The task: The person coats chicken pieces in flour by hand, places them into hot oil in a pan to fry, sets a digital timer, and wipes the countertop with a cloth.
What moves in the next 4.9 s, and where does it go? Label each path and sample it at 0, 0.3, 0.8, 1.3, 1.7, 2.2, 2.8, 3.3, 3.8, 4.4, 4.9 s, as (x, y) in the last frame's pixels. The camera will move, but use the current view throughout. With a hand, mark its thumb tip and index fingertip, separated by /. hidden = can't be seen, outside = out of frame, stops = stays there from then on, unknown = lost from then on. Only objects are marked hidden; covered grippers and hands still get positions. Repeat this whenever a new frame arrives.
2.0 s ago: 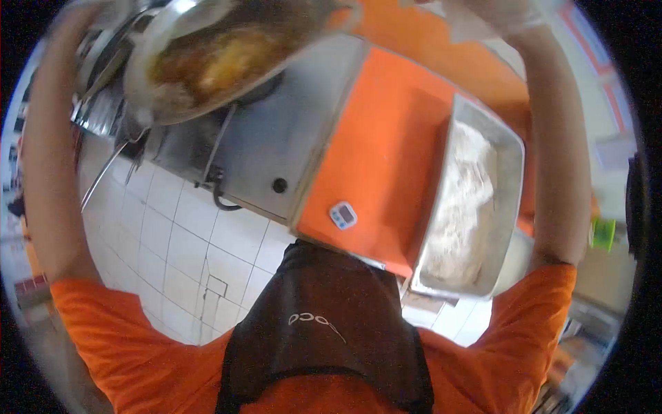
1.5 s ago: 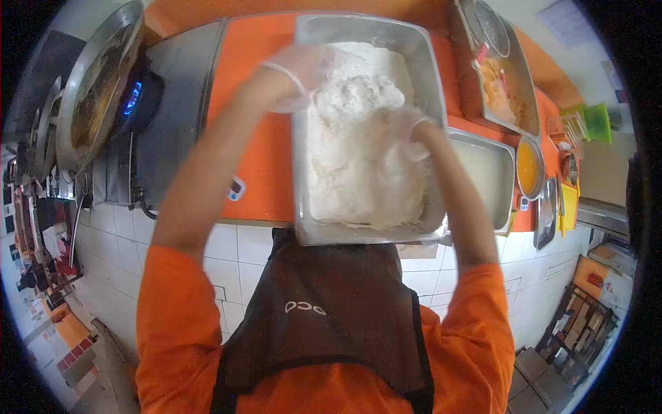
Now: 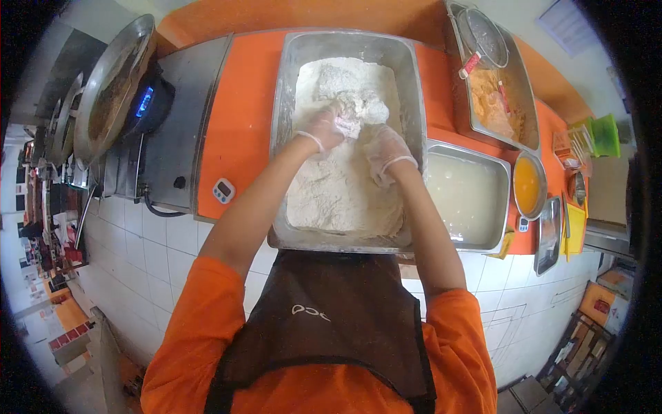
flour-coated chicken piece: (346, 119) (352, 129) (317, 138) (338, 137) (332, 124) (361, 109) (355, 122) (340, 133) (329, 135) (339, 133) (230, 90)
flour-coated chicken piece: (373, 110) (373, 110) (373, 110) (373, 110) (373, 110) (373, 110) (376, 112) (358, 132) (359, 131) (355, 134) (335, 64)
left hand: (345, 136)/(347, 111) (357, 142)/(361, 121) (319, 155)/(315, 130) (336, 153)/(334, 127) (336, 129)/(333, 112) (350, 116)/(352, 98) (355, 132)/(358, 116) (339, 131)/(340, 121) (327, 131)/(327, 119) (337, 128)/(336, 121) (238, 86)/(223, 70)
right hand: (367, 146)/(368, 139) (363, 145)/(359, 139) (370, 145)/(370, 140) (368, 133)/(374, 128) (361, 120)/(365, 116) (376, 137)/(381, 135) (368, 128)/(377, 128) (353, 126)/(354, 121) (364, 122)/(368, 118) (354, 119)/(360, 119) (331, 45)/(335, 38)

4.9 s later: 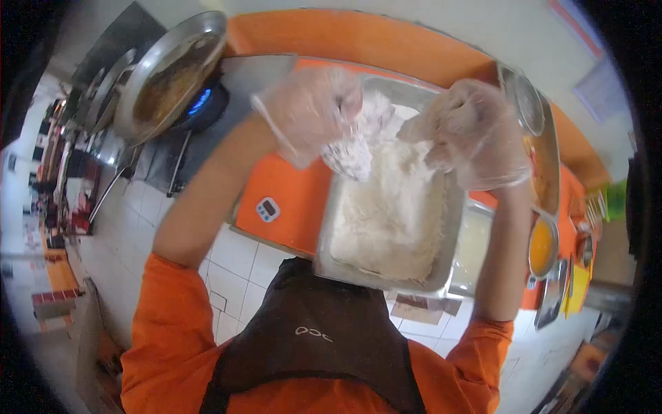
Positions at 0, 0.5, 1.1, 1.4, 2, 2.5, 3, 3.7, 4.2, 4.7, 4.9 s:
flour-coated chicken piece: (354, 140) (90, 87) (128, 96) (128, 95) hidden hidden hidden hidden hidden hidden hidden
flour-coated chicken piece: (429, 135) (139, 45) (169, 62) (175, 59) hidden hidden hidden hidden hidden hidden hidden
left hand: (347, 131)/(337, 112) (104, 61)/(100, 53) (132, 89)/(133, 85) (115, 70)/(116, 61) (201, 72)/(212, 46) (401, 138)/(403, 111) (372, 168)/(373, 157) (378, 177)/(374, 157) (382, 161)/(381, 146) (391, 125)/(383, 113) (391, 124)/(388, 115)
right hand: (439, 124)/(443, 120) outside (185, 48)/(183, 47) (186, 14)/(185, 12) (422, 140)/(425, 138) (420, 200)/(422, 189) (411, 211)/(411, 205) (414, 168)/(413, 163) (408, 176)/(408, 173) (418, 170)/(419, 168) (417, 174)/(418, 171)

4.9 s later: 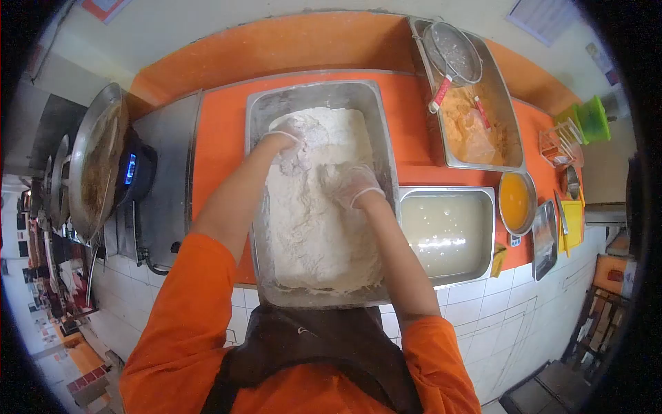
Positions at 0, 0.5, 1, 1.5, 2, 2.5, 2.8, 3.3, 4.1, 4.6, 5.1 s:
long flour-coated chicken piece: (308, 135) (306, 141) (312, 166) (308, 175) (300, 163) (306, 162) (302, 162) (305, 161) (325, 163) (111, 170) (69, 166)
flour-coated chicken piece: (333, 178) (347, 170) (331, 166) (323, 171) (327, 163) (321, 163) (321, 163) (322, 159) (337, 167) (193, 147) (79, 146)
left hand: (301, 133)/(299, 122) (300, 145)/(298, 128) (310, 176)/(305, 164) (309, 186)/(306, 171) (295, 162)/(295, 158) (302, 158)/(301, 154) (303, 158)/(295, 153) (302, 152)/(297, 153) (321, 168)/(317, 167) (79, 170)/(80, 159) (54, 158)/(53, 153)
right hand: (337, 181)/(339, 176) (351, 178)/(352, 178) (324, 174)/(329, 167) (320, 181)/(320, 172) (322, 167)/(325, 161) (312, 164)/(318, 162) (316, 170)/(320, 161) (319, 159)/(326, 156) (328, 167)/(329, 161) (159, 135)/(183, 122) (69, 148)/(71, 141)

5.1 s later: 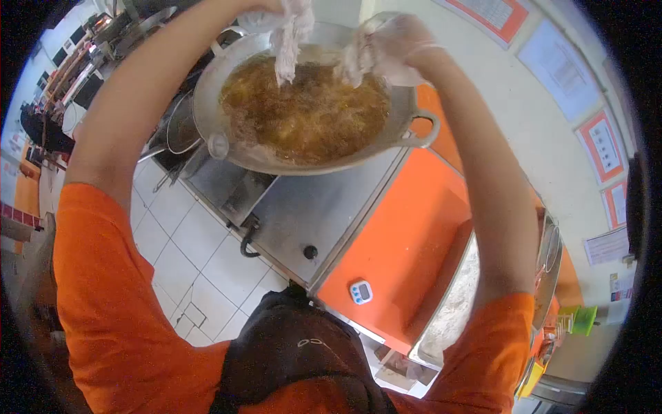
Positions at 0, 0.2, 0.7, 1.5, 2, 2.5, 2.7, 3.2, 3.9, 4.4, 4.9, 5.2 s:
large steel tray of flour: (455, 300) (455, 300) (455, 300) (455, 300) (455, 300) (455, 300) (455, 300) (455, 300) (472, 278) (493, 241) stops
long flour-coated chicken piece: (289, 50) (271, 68) (295, 62) hidden hidden hidden hidden hidden hidden hidden hidden hidden
flour-coated chicken piece: (355, 62) (319, 77) (324, 71) hidden hidden hidden hidden hidden hidden hidden hidden hidden
left hand: (290, 15)/(287, 9) (280, 38)/(283, 34) (286, 45)/(296, 29) (433, 120)/(437, 85) (472, 310)/(472, 315) (485, 305)/(479, 306) (486, 305)/(476, 302) (471, 358)/(469, 346) (405, 340)/(405, 319) (357, 321)/(353, 301) (358, 294)/(363, 283) (359, 293)/(362, 282)
right hand: (364, 53)/(366, 49) (330, 60)/(334, 59) (345, 50)/(342, 43) (528, 272)/(525, 267) (467, 341)/(470, 331) (465, 371)/(472, 362) (483, 384)/(485, 373) (483, 341)/(457, 344) (443, 350)/(452, 345) (474, 307)/(478, 299) (437, 371)/(443, 365) (438, 374)/(444, 368)

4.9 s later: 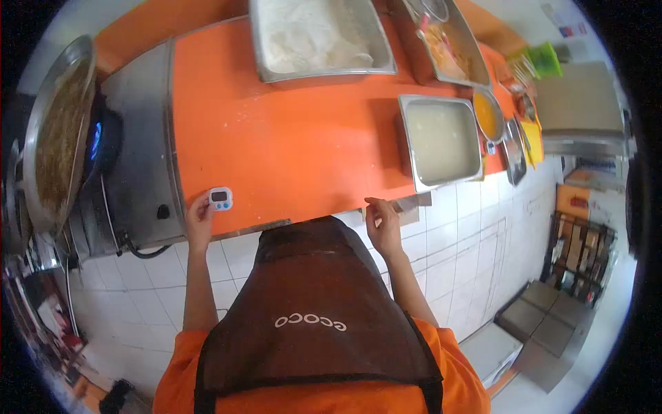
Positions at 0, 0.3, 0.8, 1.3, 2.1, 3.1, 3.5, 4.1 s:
white digital timer: (219, 199) (222, 200) (223, 199) (226, 198) (226, 198) (227, 198) (225, 197) (233, 197)
left hand: (214, 207)/(210, 194) (213, 205)/(209, 193) (215, 204)/(209, 195) (215, 204)/(208, 197) (215, 202)/(209, 197) (214, 199)/(209, 196) (225, 207)/(213, 195) (241, 206)/(227, 181)
right hand: (370, 211)/(369, 201) (375, 214)/(375, 203) (371, 208)/(370, 198) (366, 209)/(365, 203) (361, 214)/(360, 208) (353, 219)/(354, 215) (359, 224)/(358, 218) (406, 221)/(405, 229)

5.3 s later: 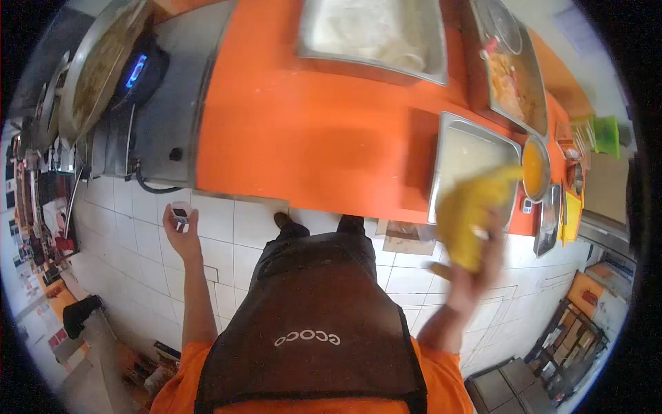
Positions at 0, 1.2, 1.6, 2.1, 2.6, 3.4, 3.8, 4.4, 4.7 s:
white digital timer: (180, 215) (154, 272) (145, 256) (152, 273) (153, 272) (155, 271) (149, 265) (150, 233) (149, 228)
yellow cloth: (471, 215) outside (226, 46) (201, 243) (149, 198) (217, 165) (284, 92) (267, 152) (370, 177)
left hand: (195, 212)/(171, 204) (160, 266)/(147, 268) (152, 252)/(140, 253) (158, 271)/(148, 269) (158, 270)/(149, 266) (162, 271)/(149, 266) (157, 265)/(144, 259) (160, 237)/(142, 223) (159, 233)/(141, 218)
right hand: (451, 233)/(472, 205) outside (216, 54)/(213, 47) (250, 232)/(249, 226) (181, 191)/(179, 174) (231, 162)/(235, 142) (263, 93)/(283, 70) (264, 172)/(272, 145) (365, 180)/(383, 168)

